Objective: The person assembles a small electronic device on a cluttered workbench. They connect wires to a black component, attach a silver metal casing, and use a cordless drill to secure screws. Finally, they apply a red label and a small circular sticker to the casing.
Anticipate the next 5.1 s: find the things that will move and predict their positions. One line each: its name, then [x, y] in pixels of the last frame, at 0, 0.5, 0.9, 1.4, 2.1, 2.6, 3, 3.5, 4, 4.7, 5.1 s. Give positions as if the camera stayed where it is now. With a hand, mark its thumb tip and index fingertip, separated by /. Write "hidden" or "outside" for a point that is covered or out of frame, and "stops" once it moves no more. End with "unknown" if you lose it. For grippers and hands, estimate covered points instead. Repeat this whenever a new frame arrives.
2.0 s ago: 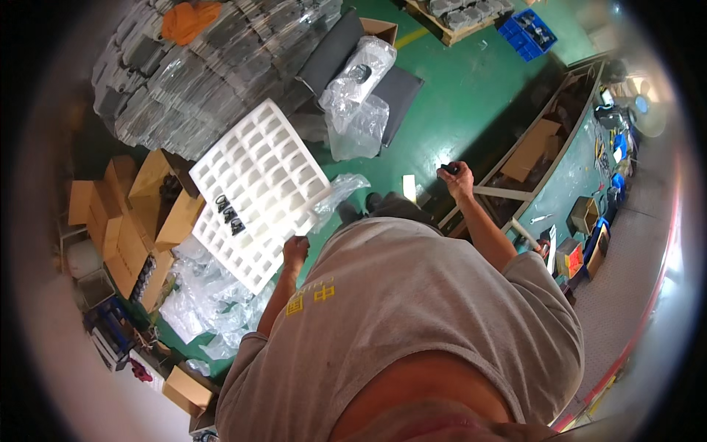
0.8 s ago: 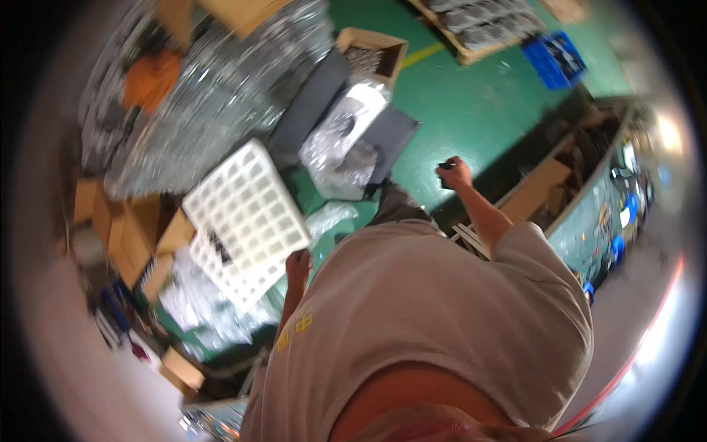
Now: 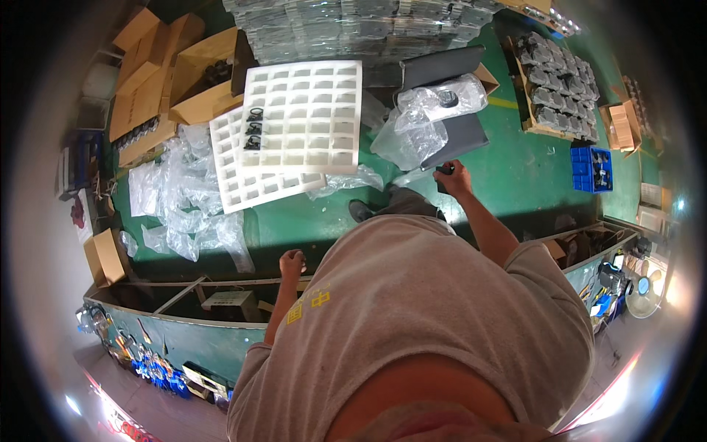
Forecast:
black control module with cable: [444, 176] [440, 185] [435, 162] [431, 129] [403, 149] [420, 150] [402, 128] [399, 108] [374, 157] [312, 181] [268, 185]
left hand: [300, 252]/[302, 251] [305, 241]/[307, 241] [293, 244]/[295, 244] [320, 208]/[321, 207] [330, 267]/[332, 264] [327, 258]/[328, 255] [337, 263]/[340, 262] [357, 254]/[358, 252] [342, 283]/[341, 280] [298, 292]/[299, 290] [241, 297]/[244, 296]
right hand: [434, 174]/[446, 167] [432, 180]/[444, 174] [427, 161]/[438, 154] [423, 130]/[430, 122] [394, 153]/[398, 138] [409, 155]/[415, 142] [392, 131]/[396, 120] [387, 110]/[390, 99] [372, 166]/[369, 152] [305, 188]/[304, 174] [259, 192]/[262, 177]

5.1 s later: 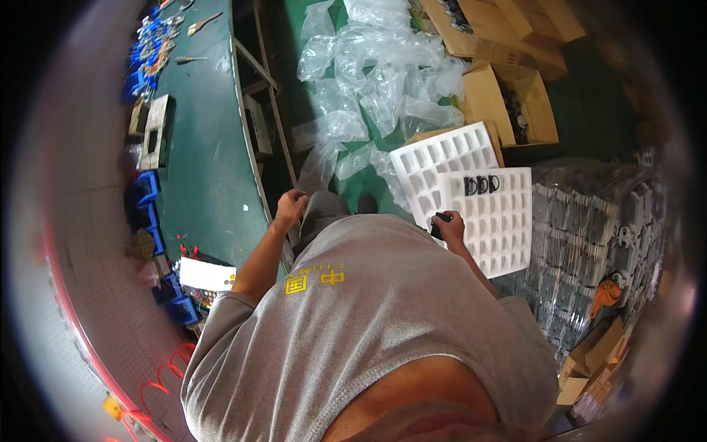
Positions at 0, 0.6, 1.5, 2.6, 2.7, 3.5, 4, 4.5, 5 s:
black control module with cable: [439, 225] [418, 165] [434, 121] [403, 306] [406, 295] [396, 280] [393, 292] [346, 351] [345, 370]
left hand: [306, 197]/[305, 196] [278, 93]/[278, 95] [422, 101]/[443, 99] [444, 305]/[434, 302] [452, 300]/[436, 297] [410, 298]/[405, 295] [413, 336]/[411, 322] [405, 399]/[403, 388] [374, 413]/[374, 405]
right hand: [433, 217]/[444, 214] [414, 154]/[427, 160] [445, 127]/[452, 129] [415, 325]/[427, 322] [414, 310]/[429, 310] [395, 285]/[400, 302] [395, 323]/[389, 324] [353, 377]/[347, 370] [341, 395]/[343, 387]

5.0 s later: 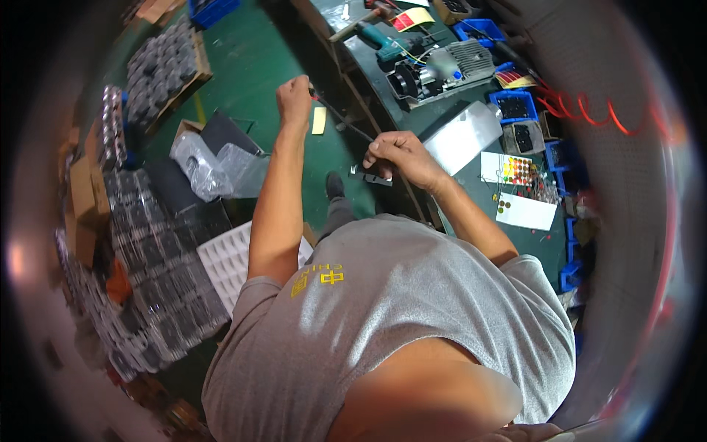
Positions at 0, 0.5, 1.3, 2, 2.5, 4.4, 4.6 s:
black control module with cable: [372, 175] [341, 156] [383, 117] [388, 37] [378, 40] [386, 48] [391, 46]
left hand: [305, 77]/[309, 88] [327, 34]/[328, 45] [380, 6]/[378, 16] [376, 49]/[411, 23] [373, 48]/[389, 31] [377, 58]/[399, 43] [382, 56]/[404, 41]
right hand: [374, 147]/[372, 161] [358, 93]/[345, 115] [408, 70]/[398, 74] [430, 41]/[424, 37] [404, 68]/[396, 66] [429, 43]/[420, 46] [434, 39]/[426, 42]

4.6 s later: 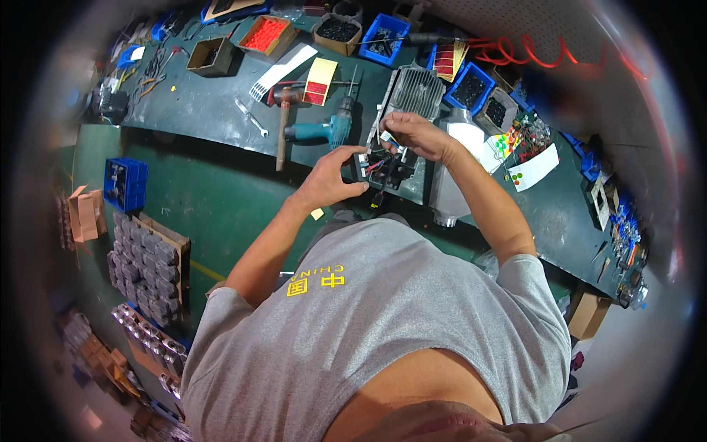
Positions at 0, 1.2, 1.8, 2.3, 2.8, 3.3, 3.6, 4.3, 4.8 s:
black control module with cable: [360, 167] [367, 160] [370, 160] [371, 161] [375, 161] [386, 167] [399, 183] [447, 159] [445, 153]
left hand: [363, 186]/[364, 149] [371, 178]/[369, 139] [372, 178]/[373, 136] [374, 181]/[375, 138] [378, 181]/[377, 137] [391, 188]/[390, 140] [382, 152]/[382, 133] [380, 144]/[379, 141] [425, 139]/[430, 128]
right hand: [388, 122]/[381, 130] [381, 152]/[379, 146] [383, 152]/[381, 147] [385, 154]/[384, 149] [387, 152]/[387, 148] [394, 162]/[396, 157] [409, 176]/[407, 172] [459, 154]/[448, 159] [454, 150]/[441, 150]

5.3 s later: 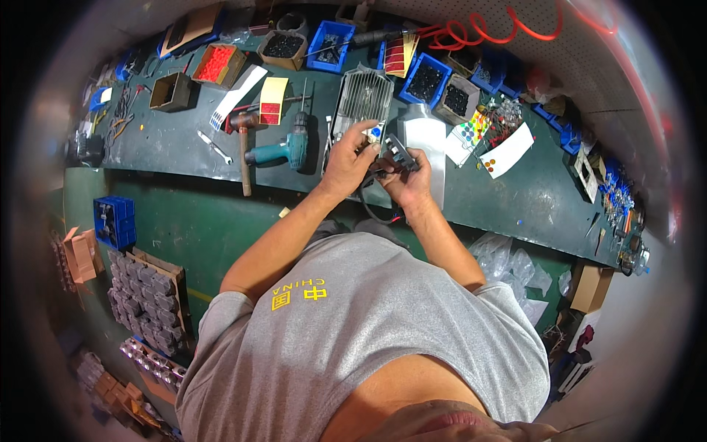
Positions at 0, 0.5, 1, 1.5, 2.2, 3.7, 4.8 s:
black control module with cable: [400, 155] [398, 154] [397, 155] [397, 154] [393, 162] [379, 161] [378, 162]
left hand: [376, 146]/[378, 129] [379, 152]/[385, 137] [377, 153]/[382, 138] [378, 154]/[383, 135] [366, 159]/[375, 139] [355, 166]/[352, 161] [355, 166]/[352, 159]
right hand: [410, 149]/[394, 152] [408, 147]/[392, 149] [407, 148]/[390, 148] [406, 147]/[389, 149] [398, 149]/[391, 158] [388, 151]/[378, 157] [386, 153]/[378, 159]

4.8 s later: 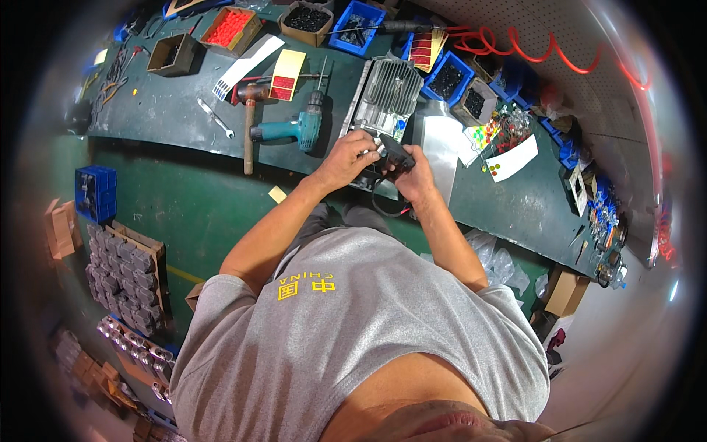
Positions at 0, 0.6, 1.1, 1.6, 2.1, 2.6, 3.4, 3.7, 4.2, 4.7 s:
black control module with cable: [397, 155] [368, 172] [361, 169] [362, 156] [370, 145] [373, 146] [373, 148] [370, 148] [369, 147] [377, 150]
left hand: [376, 156]/[373, 149] [359, 175]/[355, 174] [361, 165]/[353, 166] [354, 140]/[348, 154] [362, 137]/[355, 147] [367, 142]/[360, 150] [367, 144]/[358, 150] [363, 146]/[353, 148] [364, 144]/[349, 121] [367, 149]/[393, 142]
right hand: [406, 146]/[396, 151] [385, 165]/[382, 165] [380, 168]/[378, 166] [382, 169]/[384, 172] [390, 155]/[393, 157] [387, 156]/[397, 161] [385, 157]/[393, 159] [383, 158]/[392, 158] [384, 157]/[393, 152] [389, 158]/[388, 150]

